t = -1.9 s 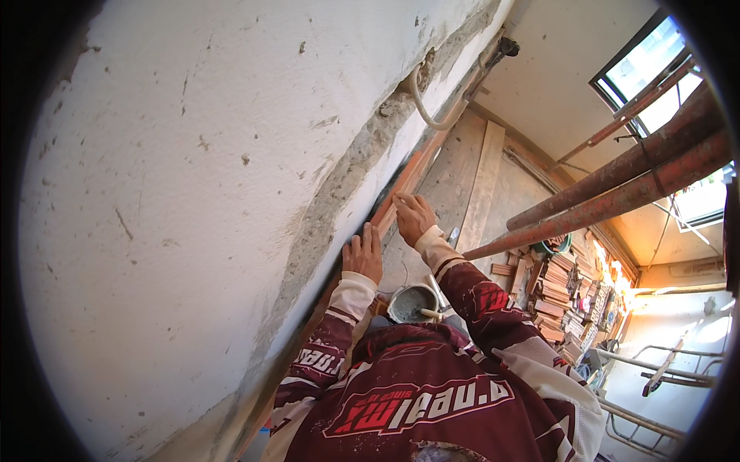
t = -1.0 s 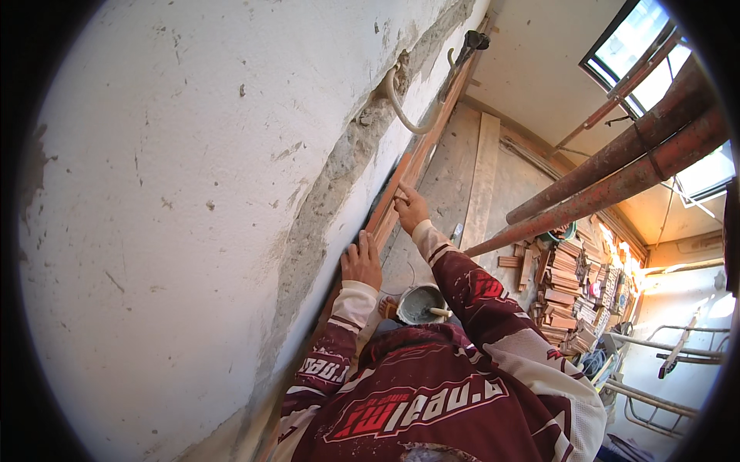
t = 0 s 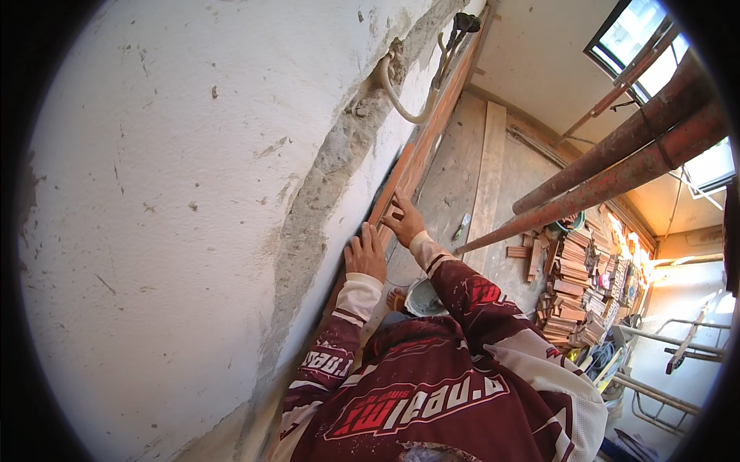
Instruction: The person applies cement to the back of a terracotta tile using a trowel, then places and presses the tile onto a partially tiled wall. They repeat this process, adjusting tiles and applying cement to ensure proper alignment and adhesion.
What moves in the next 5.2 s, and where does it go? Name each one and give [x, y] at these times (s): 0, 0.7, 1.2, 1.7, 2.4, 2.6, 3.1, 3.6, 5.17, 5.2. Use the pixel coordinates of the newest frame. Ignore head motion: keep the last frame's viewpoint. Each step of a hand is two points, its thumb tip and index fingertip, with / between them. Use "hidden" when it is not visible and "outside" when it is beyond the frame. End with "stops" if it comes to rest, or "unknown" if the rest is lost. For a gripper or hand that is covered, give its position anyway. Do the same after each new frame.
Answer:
left hand: [375, 249]/[370, 227] [378, 251]/[370, 227] [379, 252]/[370, 226] [377, 250]/[370, 226] [374, 268]/[364, 250] [365, 289]/[353, 272] [359, 298]/[349, 283] [375, 245]/[371, 226] stops
right hand: [382, 218]/[398, 187] [382, 219]/[397, 189] [385, 221]/[399, 192] [377, 228]/[391, 203] [378, 229]/[391, 202] [379, 228]/[392, 201] [380, 226]/[392, 201] [380, 224]/[392, 200] [413, 145]/[412, 143] [413, 145]/[412, 143]

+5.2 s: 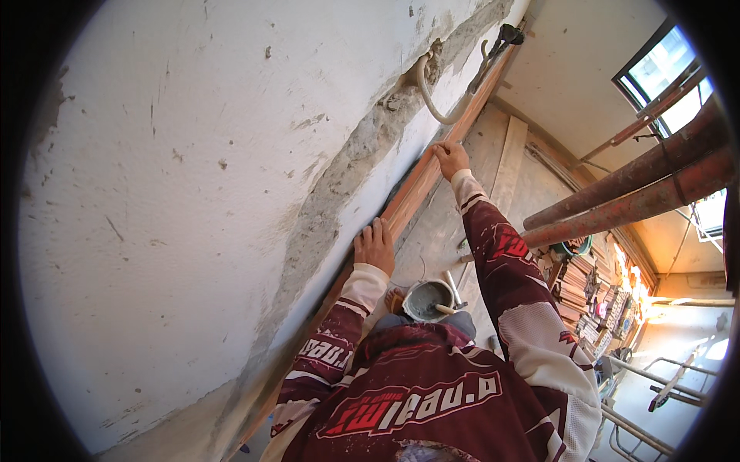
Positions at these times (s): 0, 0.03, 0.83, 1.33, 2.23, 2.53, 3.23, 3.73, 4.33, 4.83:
long steel plastering trowel: hidden hidden hidden [364, 387] [364, 387] [363, 387] [431, 364] [502, 311] [521, 322] [518, 327]
teal mortar basin: hidden hidden hidden [367, 386] [367, 386] [367, 386] [433, 365] [502, 310] stops
left hand: [384, 241]/[381, 220] [384, 241]/[381, 220] [385, 241]/[381, 219] [386, 239]/[379, 218] [391, 380]/[379, 374] [378, 403]/[373, 403] [451, 381]/[440, 384] [511, 324]/[500, 327] [470, 309]/[464, 309] [427, 376]/[420, 376]
right hand: [435, 147]/[435, 145] [435, 147]/[434, 145] [466, 294]/[469, 291] [506, 321]/[507, 316] [460, 351]/[460, 345] [452, 380]/[453, 374] [452, 387]/[451, 378] [494, 328]/[500, 319] [513, 327]/[516, 329] [512, 334]/[516, 336]

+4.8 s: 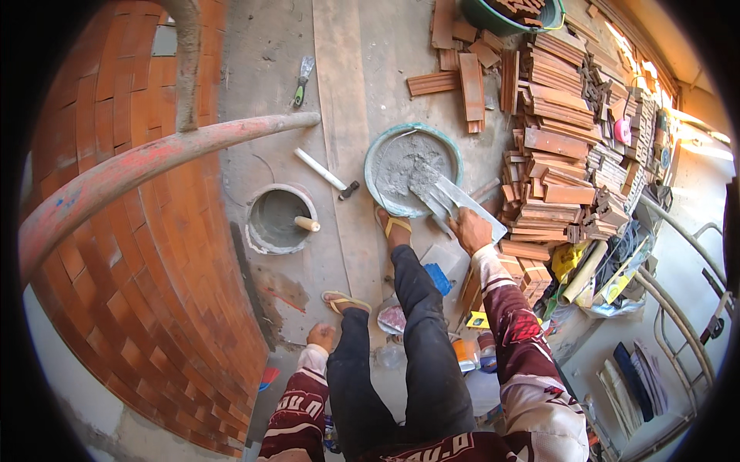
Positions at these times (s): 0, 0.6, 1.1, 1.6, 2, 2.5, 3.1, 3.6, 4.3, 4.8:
long steel plastering trowel: [456, 206] [453, 211] [461, 220] [353, 289] [76, 375] hidden hidden hidden hidden hidden
left hand: [334, 328]/[328, 326] [334, 340]/[330, 334] [307, 355]/[302, 350] [150, 356]/[145, 349] [68, 314]/[62, 304] [66, 288]/[63, 283] stops
right hand: [450, 218]/[462, 218] [449, 222]/[461, 221] [465, 239]/[480, 235] [405, 300]/[443, 267] [106, 402]/[106, 385] unknown

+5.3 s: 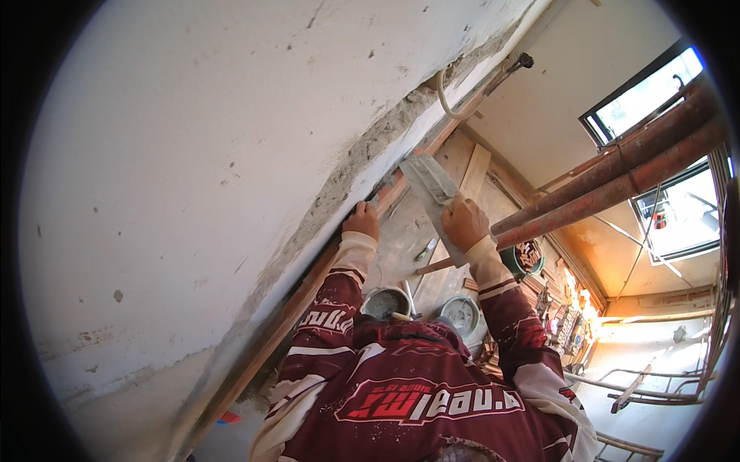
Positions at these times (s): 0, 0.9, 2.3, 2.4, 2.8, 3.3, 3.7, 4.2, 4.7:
long steel plastering trowel: [437, 200] [420, 225] [435, 202] [429, 207] [426, 218] [417, 228] [426, 224] [413, 231] [438, 228]
right hand: [448, 209]/[457, 199] [422, 255]/[431, 231] [431, 224]/[440, 203] [423, 234]/[433, 212] [421, 249]/[431, 226] [420, 260]/[426, 236] [432, 258]/[437, 232] [419, 263]/[423, 239] [440, 257]/[451, 236]

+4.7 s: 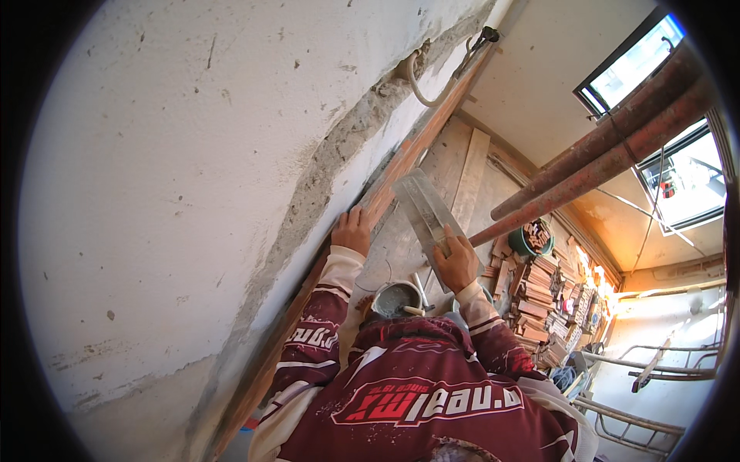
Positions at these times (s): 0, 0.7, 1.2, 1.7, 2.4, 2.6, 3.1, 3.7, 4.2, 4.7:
long steel plastering trowel: [432, 219] [409, 218] [400, 231] [387, 245] [483, 285] [448, 298] [379, 283] [461, 299] [495, 324] [482, 305]
left hand: [363, 223]/[362, 211] [356, 227]/[347, 215] [350, 245]/[339, 233] [350, 303]/[347, 303] [345, 365]/[338, 368] [386, 369]/[378, 368] [386, 420]/[384, 423] [354, 386]/[350, 387] [372, 390]/[367, 389] [388, 350]/[382, 347]
right hand: [437, 248]/[447, 226] [420, 249]/[427, 224] [412, 263]/[416, 239] [410, 270]/[412, 246] [492, 294]/[492, 279] [465, 300]/[456, 286] [388, 270]/[383, 262] [474, 294]/[472, 284] [494, 335]/[500, 335] [477, 316]/[485, 313]

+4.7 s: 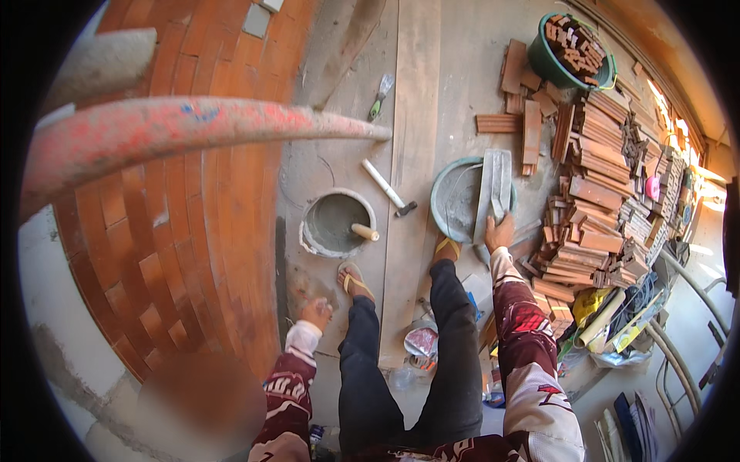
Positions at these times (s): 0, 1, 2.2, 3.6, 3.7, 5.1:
grey cement bucket with wooden-handled tool: [339, 222] [346, 221] hidden outside outside outside
left hand: [330, 307]/[324, 301] [331, 220]/[326, 230] unknown
right hand: [489, 217]/[505, 209] [466, 333]/[473, 326] [516, 341]/[514, 341] [690, 105]/[687, 109] [686, 93]/[683, 97] unknown

